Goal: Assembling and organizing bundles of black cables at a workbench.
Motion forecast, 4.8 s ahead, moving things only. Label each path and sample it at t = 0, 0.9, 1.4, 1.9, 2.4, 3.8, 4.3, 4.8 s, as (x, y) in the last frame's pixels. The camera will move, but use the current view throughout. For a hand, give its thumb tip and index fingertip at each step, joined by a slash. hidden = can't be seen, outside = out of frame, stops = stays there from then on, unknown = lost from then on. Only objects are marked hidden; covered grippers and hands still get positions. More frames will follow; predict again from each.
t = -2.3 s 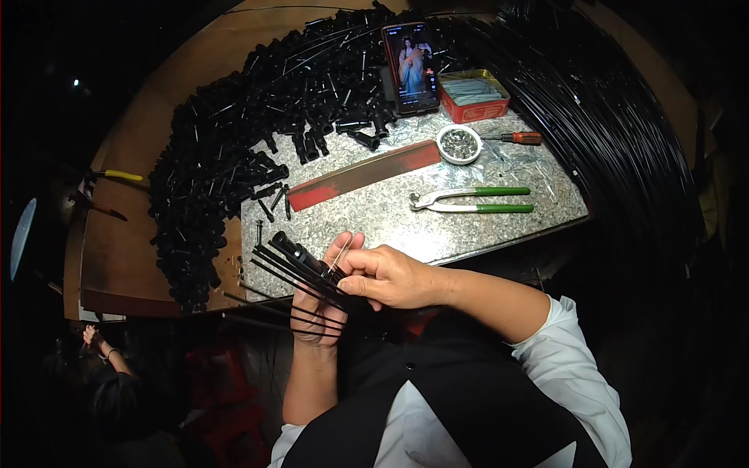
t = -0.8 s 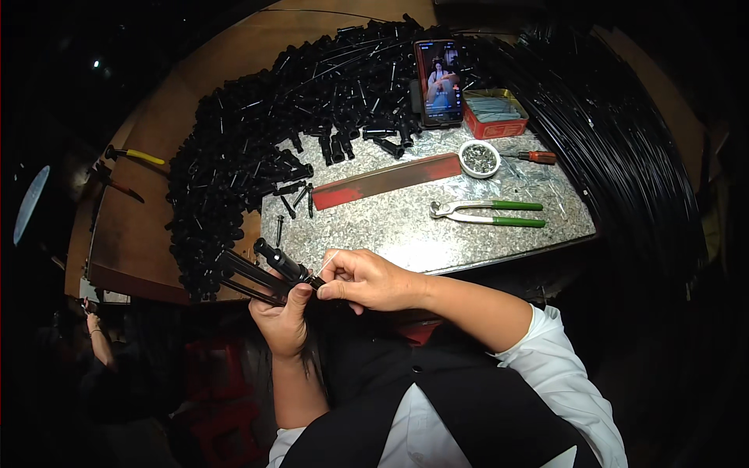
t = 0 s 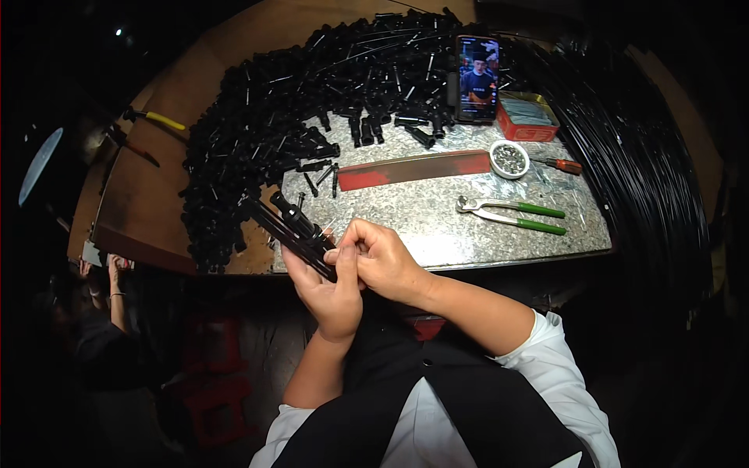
bundle of black ribs with plastic hub: (307, 242) (279, 262) (296, 269) (292, 261) (303, 272) (338, 281) (342, 269) (337, 259)
green-handled pincers: (509, 214) (509, 214) (509, 214) (506, 213) (497, 202) (427, 303) (428, 311) (423, 297)
left hand: (342, 246)/(297, 223) (319, 261)/(304, 255) (339, 267)/(324, 258) (335, 261)/(324, 262) (343, 263)/(336, 267) (364, 319)/(371, 265) (381, 303)/(375, 268) (371, 305)/(377, 263)
right hand: (333, 250)/(347, 252) (325, 275)/(332, 263) (377, 273)/(376, 245) (513, 223)/(526, 208) (507, 221)/(522, 215) (442, 311)/(451, 298) (442, 314)/(444, 313) (448, 296)/(453, 306)

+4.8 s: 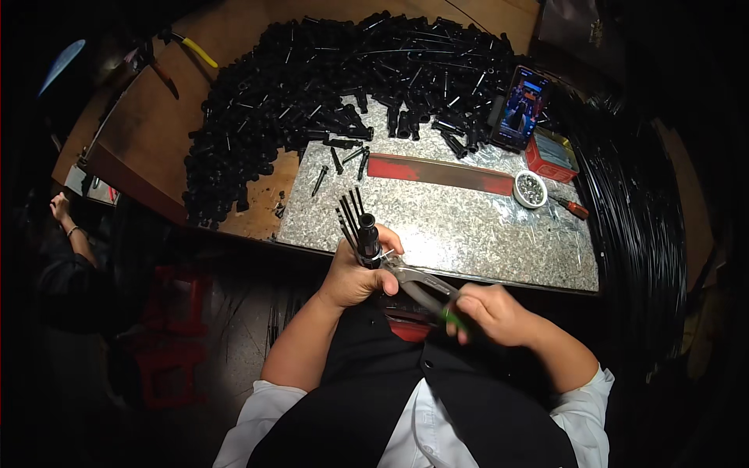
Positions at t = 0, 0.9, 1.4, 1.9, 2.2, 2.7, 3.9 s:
bundle of black ribs with plastic hub: (365, 241) (377, 249) (365, 245) (387, 263) (387, 269) (363, 241) (382, 241)
green-handled pincers: (438, 298) (453, 282) (447, 293) (472, 292) (469, 298) (488, 264) (491, 254)
left hand: (396, 295)/(399, 254) (411, 298)/(399, 256) (393, 294)/(386, 240) (423, 315)/(397, 259) (426, 313)/(394, 270) (372, 277)/(386, 256) (418, 281)/(396, 255)
right hand: (461, 302)/(462, 313) (463, 303)/(473, 288) (454, 314)/(466, 307) (486, 293)/(509, 288) (478, 298)/(499, 293) (502, 283)/(520, 271) (520, 247)/(530, 246)

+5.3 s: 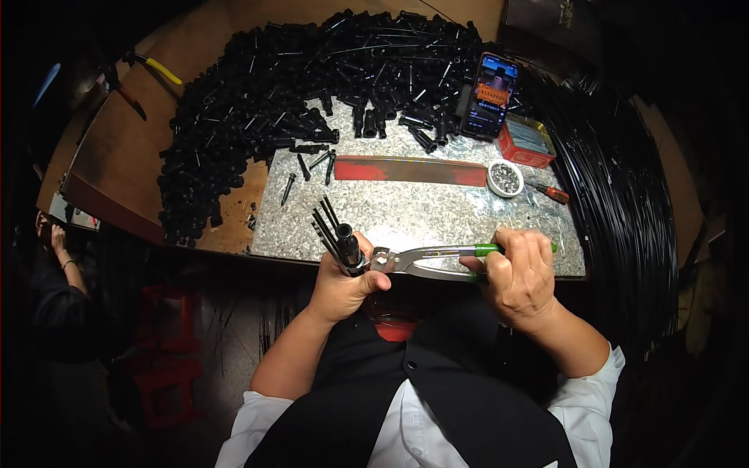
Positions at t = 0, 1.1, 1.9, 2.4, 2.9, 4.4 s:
bundle of black ribs with plastic hub: (345, 248) (367, 309) (349, 265) (377, 272) (380, 269) (356, 273)
green-handled pincers: (456, 262) (453, 341) (449, 297) (450, 298) (447, 297) (481, 169)
left hand: (386, 284)/(366, 263) (394, 346)/(400, 298) (380, 309)/(380, 266) (405, 312)/(405, 275) (406, 315)/(402, 271) (402, 305)/(390, 259)
right hand: (472, 259)/(496, 257) (469, 370)/(463, 367) (461, 324)/(476, 289) (464, 323)/(460, 287) (470, 317)/(448, 290) (503, 177)/(501, 175)

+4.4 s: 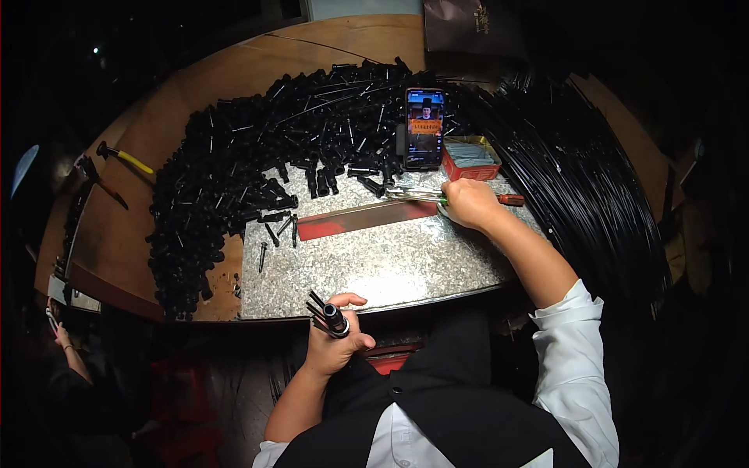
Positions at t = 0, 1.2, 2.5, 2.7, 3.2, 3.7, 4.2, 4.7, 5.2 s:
bundle of black ribs with plastic hub: (332, 321) (358, 314) (323, 318) (292, 308) (273, 322) (293, 326) (305, 325) (309, 330) (305, 337)
green-handled pincers: (433, 198) (393, 306) (335, 340) (313, 326) (344, 324) (347, 332) (355, 329) (361, 329) (370, 336)
left hand: (378, 340)/(360, 302) (396, 336)/(373, 293) (369, 342)/(358, 306) (341, 344)/(328, 289) (300, 349)/(312, 297) (321, 356)/(338, 315) (343, 356)/(344, 314) (356, 349)/(342, 315) (343, 363)/(348, 321)
right hand: (455, 200)/(454, 198) (381, 319)/(377, 317) (356, 334)/(361, 326) (331, 338)/(339, 328) (407, 333)/(367, 296) (408, 324)/(368, 303) (410, 320)/(372, 298) (417, 328)/(373, 300) (426, 331)/(383, 312)

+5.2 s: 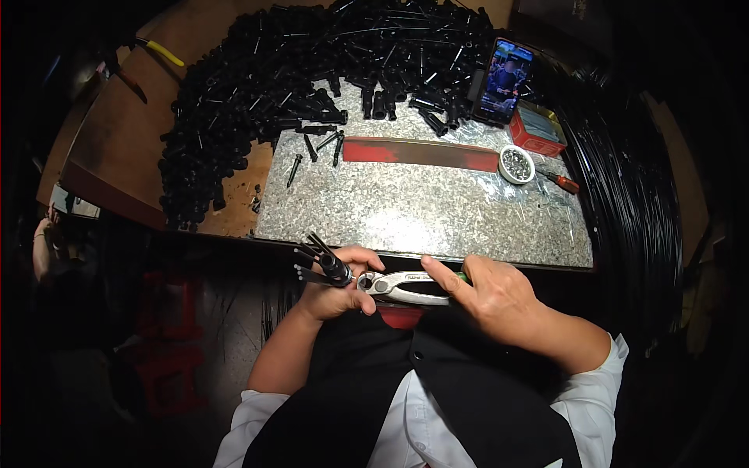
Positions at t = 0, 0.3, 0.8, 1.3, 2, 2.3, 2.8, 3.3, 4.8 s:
bundle of black ribs with plastic hub: (331, 269) (343, 281) (312, 250) (304, 248) (486, 252) (406, 246) (434, 248) (428, 240) (448, 217)
green-handled pincers: (431, 288) (438, 292) (496, 255) (587, 242) stops
left hand: (374, 310)/(382, 260) (392, 299)/(381, 285) (358, 251)/(346, 236) (211, 202)/(242, 231) (401, 284)/(412, 288) (402, 220)/(374, 149) (426, 213)/(436, 199) (420, 202)/(417, 194) (239, 150)/(238, 143)
right hand: (464, 292)/(430, 260) (467, 293)/(433, 265) (451, 277)/(442, 224) (406, 336)/(394, 318) (457, 272)/(462, 262) (399, 300)/(414, 289) (425, 288)/(409, 257) (427, 227)/(435, 229) (449, 180)/(448, 183)

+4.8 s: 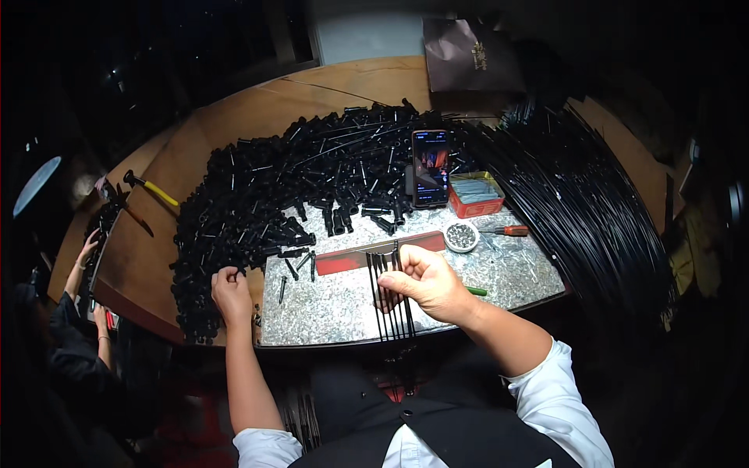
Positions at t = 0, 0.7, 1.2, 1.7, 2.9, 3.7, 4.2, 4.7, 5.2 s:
bundle of black ribs with plastic hub: (392, 302) (382, 305) (382, 304) (376, 306) (375, 328) (360, 330) (346, 322) (332, 326) (331, 326)
green-handled pincers: (470, 290) (470, 290) (470, 290) (470, 290) (470, 290) (470, 290) (470, 290) (470, 290) (423, 288)
black plastic notched cap: (231, 277) (331, 245) (350, 253) (354, 262) (367, 299) (340, 289) (333, 315) stops
left hand: (236, 276)/(234, 270) (327, 256)/(328, 234) (347, 271)/(348, 242) (351, 275)/(351, 252) (358, 309)/(371, 291) (354, 298)/(341, 274) (347, 321)/(340, 301) (347, 311)/(330, 301) (336, 312)/(328, 307)
right hand: (384, 275)/(387, 277) (375, 283)/(374, 283) (373, 279)/(369, 276) (368, 286)/(369, 287) (383, 322)/(359, 322) (353, 311)/(372, 308) (346, 332)/(362, 321) (344, 332)/(345, 315) (414, 307)/(424, 298)

